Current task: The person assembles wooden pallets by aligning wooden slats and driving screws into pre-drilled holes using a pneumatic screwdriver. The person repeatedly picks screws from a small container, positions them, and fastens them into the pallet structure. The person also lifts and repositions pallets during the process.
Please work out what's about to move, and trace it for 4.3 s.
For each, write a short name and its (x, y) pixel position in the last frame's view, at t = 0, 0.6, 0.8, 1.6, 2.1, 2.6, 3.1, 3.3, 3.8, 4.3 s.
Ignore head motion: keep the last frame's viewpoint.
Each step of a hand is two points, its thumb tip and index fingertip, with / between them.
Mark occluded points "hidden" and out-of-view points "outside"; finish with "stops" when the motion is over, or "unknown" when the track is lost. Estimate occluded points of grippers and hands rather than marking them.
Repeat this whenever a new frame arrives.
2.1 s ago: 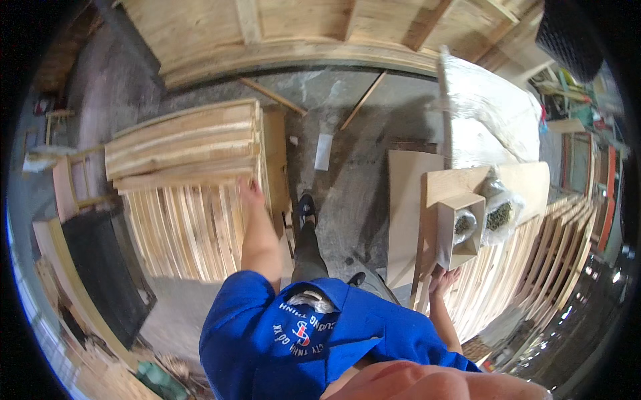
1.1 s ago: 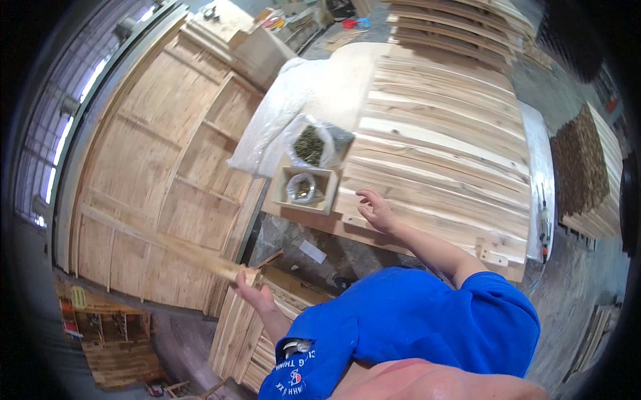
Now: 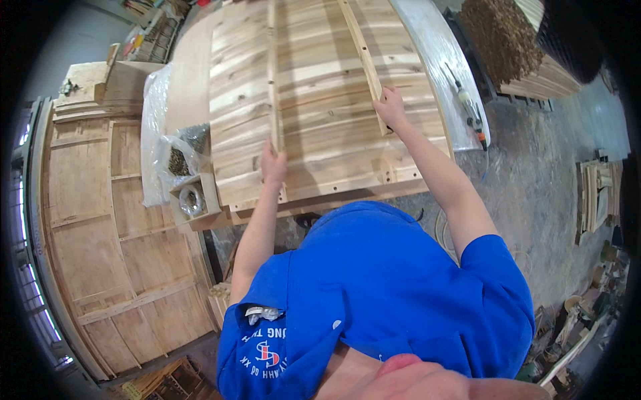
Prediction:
long wooden slat with drilled holes: (273, 75) (254, 105) (255, 98) (256, 102) (257, 102) (260, 103) (263, 101) (260, 101) (266, 105) (266, 105)
long wooden slat with drilled holes: (364, 50) (362, 72) (358, 73) (354, 77) (355, 78) (353, 78) (355, 78) (354, 75) (355, 78) (358, 81)
left hand: (284, 149)/(268, 133) (273, 167)/(259, 154) (274, 166)/(260, 153) (275, 168)/(263, 155) (278, 171)/(265, 155) (278, 173)/(265, 158) (280, 172)/(266, 155) (281, 170)/(264, 157) (188, 168)/(187, 161) (194, 166)/(189, 160)
right hand: (374, 104)/(380, 92) (375, 136)/(380, 114) (369, 137)/(374, 115) (369, 138)/(371, 118) (370, 140)/(376, 118) (368, 140)/(370, 119) (370, 137)/(374, 116) (369, 137)/(374, 114) (373, 139)/(377, 117) (376, 140)/(380, 120)

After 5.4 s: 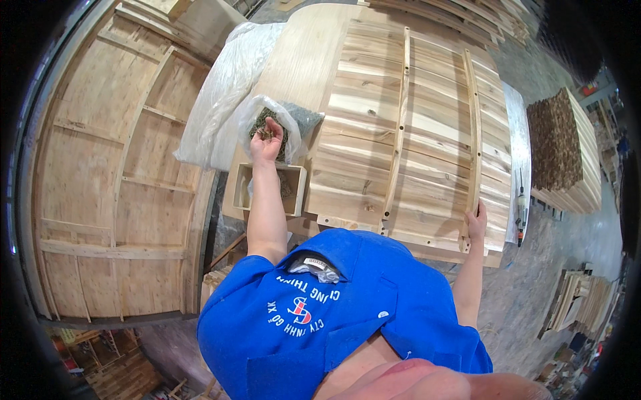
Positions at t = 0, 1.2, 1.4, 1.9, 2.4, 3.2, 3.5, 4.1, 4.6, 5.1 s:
silver pneumatic screwdriver with orange collar: (521, 208) (521, 208) (516, 213) (513, 218) (532, 196) (526, 186) (526, 189) (540, 219) (529, 242) (507, 235)
handful of brass screws: (264, 132) (304, 134) (364, 153) (426, 196) (420, 196) hidden hidden (441, 209) (433, 215) hidden
left hand: (261, 126)/(262, 120) (311, 120)/(312, 107) (366, 137)/(365, 123) (428, 187)/(433, 175) (422, 187)/(425, 181) (438, 185)/(434, 184) (446, 194)/(441, 192) (449, 191)/(451, 190) (440, 193)/(446, 194) (395, 184)/(404, 197)
right hand: (468, 211)/(476, 195) (521, 241)/(517, 235) (520, 251)/(513, 244) (520, 254)/(517, 247) (549, 192)/(546, 189) (523, 181)/(526, 172) (522, 184)/(526, 179) (540, 216)/(545, 199) (527, 250)/(535, 224) (489, 247)/(508, 219)

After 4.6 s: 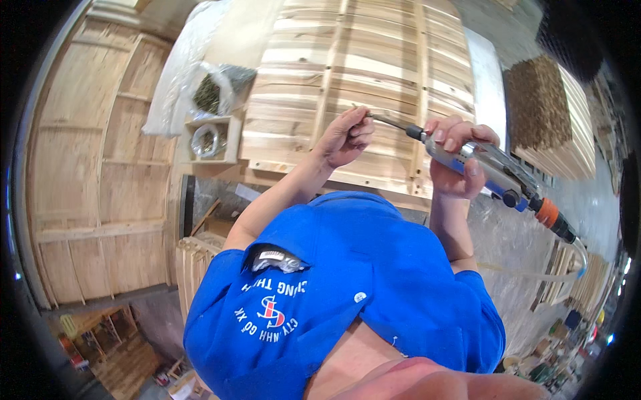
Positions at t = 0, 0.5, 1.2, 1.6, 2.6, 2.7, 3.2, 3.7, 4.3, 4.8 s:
silver pneumatic screwdriver with orange collar: (488, 168) (396, 138) (416, 154) (434, 164) (527, 211) (528, 210) (533, 207) (526, 204) (514, 186) (474, 151)
left hand: (359, 111)/(367, 112) (293, 105)/(308, 118) (216, 138)/(215, 136) (209, 137)/(209, 135) (206, 136)/(204, 134) (207, 135)/(205, 134) (214, 119)/(211, 119) (424, 154)/(427, 151) (428, 158)/(430, 154) (416, 177)/(420, 169)
right hand: (474, 171)/(481, 128) (356, 144)/(362, 87) (419, 163)/(430, 110) (431, 169)/(443, 118) (524, 215)/(539, 180) (526, 213)/(540, 178) (527, 208)/(538, 173) (512, 199)/(520, 169) (494, 176)/(500, 151) (448, 154)/(450, 136)

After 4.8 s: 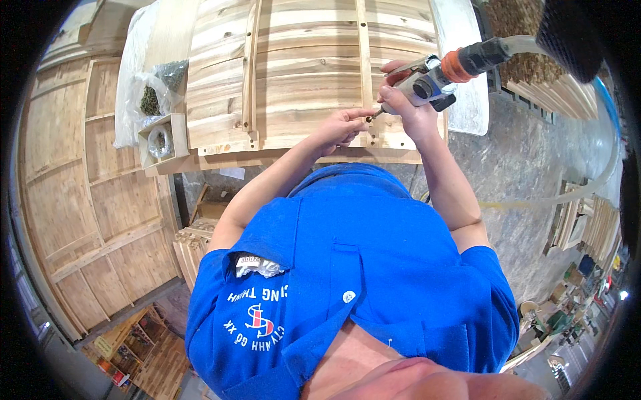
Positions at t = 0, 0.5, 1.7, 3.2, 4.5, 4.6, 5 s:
long wooden slat with drilled holes: (363, 24) (363, 24) (365, 26) (323, 20) stops
silver pneumatic screwdriver with orange collar: (426, 82) (403, 89) (408, 91) (288, 97) (147, 141) (148, 141) (154, 136)
left hand: (368, 126)/(375, 115) (373, 77)/(348, 54) (377, 73)/(358, 47) (243, 103)/(248, 97) (171, 136)/(169, 136) (170, 136)/(169, 137) (165, 135)/(165, 133)
right hand: (382, 91)/(386, 68) (367, 100)/(372, 81) (371, 99)/(374, 85) (248, 119)/(251, 59) (153, 139)/(135, 104) (152, 137)/(137, 100) (151, 140)/(151, 96)

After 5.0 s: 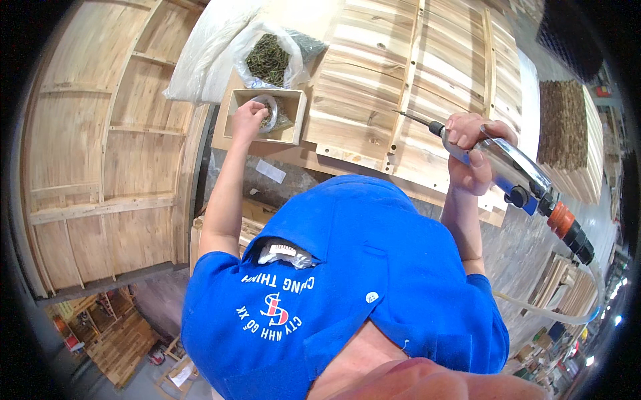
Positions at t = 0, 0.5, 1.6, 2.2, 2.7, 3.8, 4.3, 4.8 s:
silver pneumatic screwdriver with orange collar: (506, 170) (491, 182) (452, 144) (436, 128) (431, 119) (427, 127) (429, 136) (425, 140)
left hand: (267, 110)/(265, 108) (383, 131)/(387, 128) (391, 157)/(403, 145) (388, 115)/(388, 105) (414, 105)/(396, 83) stops
right hand: (475, 158)/(494, 123) (457, 171)/(474, 139) (415, 138)/(423, 119) (404, 131)/(411, 112) (399, 123)/(404, 112) (393, 127)/(398, 115) (397, 133)/(404, 117) (393, 136)/(400, 118)

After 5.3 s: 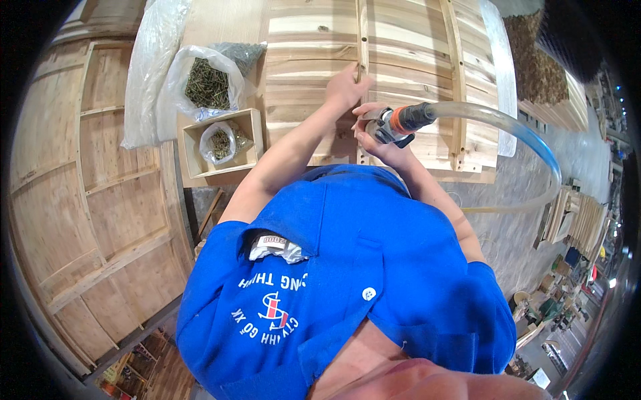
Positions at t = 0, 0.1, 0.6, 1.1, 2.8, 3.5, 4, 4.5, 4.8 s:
silver pneumatic screwdriver with orange collar: (391, 126) (389, 121) (471, 152) (483, 179) (549, 141) (543, 111) (556, 132) (557, 137) (557, 139)
handful of brass screws: hidden (325, 87) (326, 112) (316, 128) (303, 143) (213, 152) hidden hidden hidden
left hand: (362, 75)/(354, 66) (328, 70)/(337, 70) (325, 96)/(331, 91) (317, 106)/(328, 101) (293, 124)/(305, 118) (194, 144)/(202, 144) (173, 145)/(192, 148) (208, 130)/(207, 137) (217, 140)/(212, 141)
right hand: (357, 137)/(355, 118) (356, 135)/(355, 114) (414, 148)/(426, 103) (430, 175)/(442, 120) (543, 138)/(558, 102) (534, 106)/(541, 70) (548, 125)/(555, 94) (553, 132)/(559, 99) (551, 133)/(560, 98)

